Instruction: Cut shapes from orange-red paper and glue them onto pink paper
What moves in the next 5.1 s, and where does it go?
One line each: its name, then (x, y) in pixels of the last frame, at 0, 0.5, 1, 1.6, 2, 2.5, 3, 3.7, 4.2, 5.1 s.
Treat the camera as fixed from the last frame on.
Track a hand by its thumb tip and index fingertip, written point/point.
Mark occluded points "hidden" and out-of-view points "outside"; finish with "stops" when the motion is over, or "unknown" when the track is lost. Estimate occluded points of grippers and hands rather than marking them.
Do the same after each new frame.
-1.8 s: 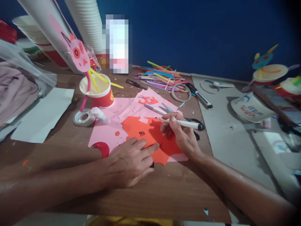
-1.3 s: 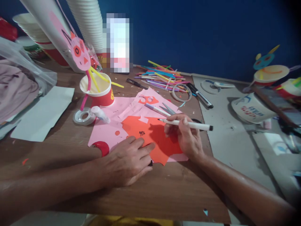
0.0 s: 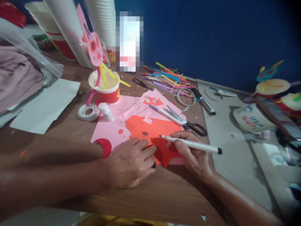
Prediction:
white marker pen: (192, 144) (185, 143) stops
right hand: (176, 141)/(172, 138) (168, 142)/(171, 144) (167, 142)/(170, 144) (165, 142)/(169, 144) (167, 142)/(170, 145) (166, 141)/(169, 143) (166, 141)/(169, 143) (168, 142)/(171, 145) (166, 141)/(169, 144) (168, 139)/(170, 137)

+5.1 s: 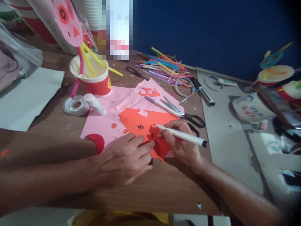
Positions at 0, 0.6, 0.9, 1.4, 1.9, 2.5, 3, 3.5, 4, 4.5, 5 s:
white marker pen: (182, 135) (185, 134) (184, 135) (183, 134) (185, 134) (184, 135) (184, 133) (185, 134) (184, 134) (187, 129) (187, 131)
right hand: (164, 132)/(167, 130) (168, 132)/(171, 136) (166, 133)/(169, 136) (165, 133)/(169, 137) (166, 132)/(169, 135) (165, 134)/(169, 137) (165, 132)/(169, 135) (167, 133)/(171, 138) (165, 135)/(169, 138) (170, 126)/(173, 128) (169, 129)/(171, 126)

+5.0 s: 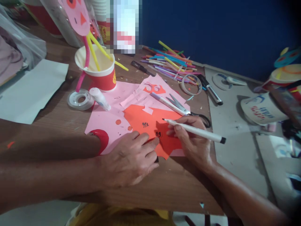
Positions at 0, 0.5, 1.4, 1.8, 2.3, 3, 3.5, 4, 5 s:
white marker pen: (195, 131) (190, 139) (196, 126) (196, 132) (201, 134) (201, 137) (197, 145) (186, 150) (183, 152)
black marker cap: (156, 159) (156, 161) (152, 164) (141, 126) hidden hidden (148, 146) (144, 146) hidden
small orange paper cutout: (158, 134) (158, 134) (158, 134) (158, 134) (158, 134) (158, 134) (149, 145) stops
left hand: (159, 163)/(152, 155) (157, 165)/(149, 159) (153, 170)/(154, 159) (145, 136)/(148, 130) (142, 135)/(145, 131) (144, 136)/(148, 134) (145, 148)/(152, 142) (146, 150)/(151, 145) (146, 151)/(151, 145)
right hand: (175, 128)/(177, 125) (172, 134)/(172, 129) (180, 124)/(180, 123) (182, 128)/(181, 123) (195, 132)/(191, 130) (196, 136)/(189, 134) (178, 140)/(179, 141) (166, 145)/(168, 148) (163, 147)/(166, 150)

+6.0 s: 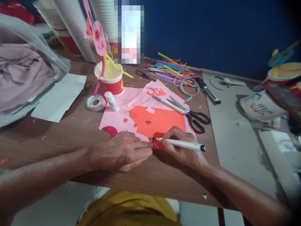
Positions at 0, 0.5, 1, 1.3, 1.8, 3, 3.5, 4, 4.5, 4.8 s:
white marker pen: (181, 144) (181, 145) (181, 144) (183, 144) (183, 143) (189, 137) (186, 139) (180, 145) (180, 142) (189, 121)
black marker cap: hidden hidden hidden hidden hidden (146, 131) (149, 134) (151, 143) (152, 142) (170, 105)
left hand: (145, 156)/(147, 157) (146, 157)/(147, 158) (145, 155)/(148, 157) (146, 156)/(150, 157) (146, 156)/(148, 157) (145, 131)/(152, 129) (149, 133)/(150, 135) (153, 140)/(157, 136) (154, 135)/(157, 137) (140, 124)/(143, 125)
right hand: (163, 142)/(166, 143) (164, 142)/(166, 145) (165, 141)/(166, 143) (166, 141)/(168, 145) (166, 141)/(168, 144) (182, 135)/(173, 129) (175, 138)/(174, 136) (168, 145)/(166, 144) (168, 141)/(165, 140) (183, 124)/(177, 116)

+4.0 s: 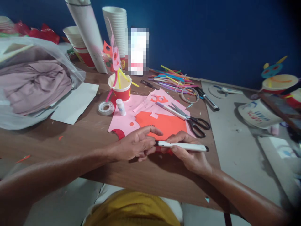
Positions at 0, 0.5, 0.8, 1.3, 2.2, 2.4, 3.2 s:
white marker pen: (182, 146) (182, 144) (192, 128) (168, 124) stops
black marker cap: (157, 143) (157, 143) (172, 110) (162, 114) stops
small orange paper cutout: (156, 143) (156, 143) (156, 143) (156, 143) (154, 140) (154, 139) (142, 115)
left hand: (158, 140)/(161, 137) (159, 136)/(162, 139) (147, 127)/(149, 128) (155, 147)/(154, 141) (151, 144)/(150, 142) (149, 142)/(151, 143) (138, 115)/(137, 122)
right hand: (171, 146)/(170, 145) (171, 142)/(168, 141) (184, 128)/(179, 120) (168, 135)/(164, 132) (156, 146)/(157, 146) (157, 146)/(157, 147) (144, 120)/(139, 122)

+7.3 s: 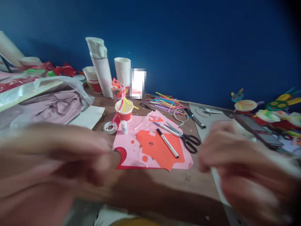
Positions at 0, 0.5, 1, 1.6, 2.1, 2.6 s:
white marker pen: (168, 144) (168, 144) (168, 144) (169, 135) (162, 130) (162, 130)

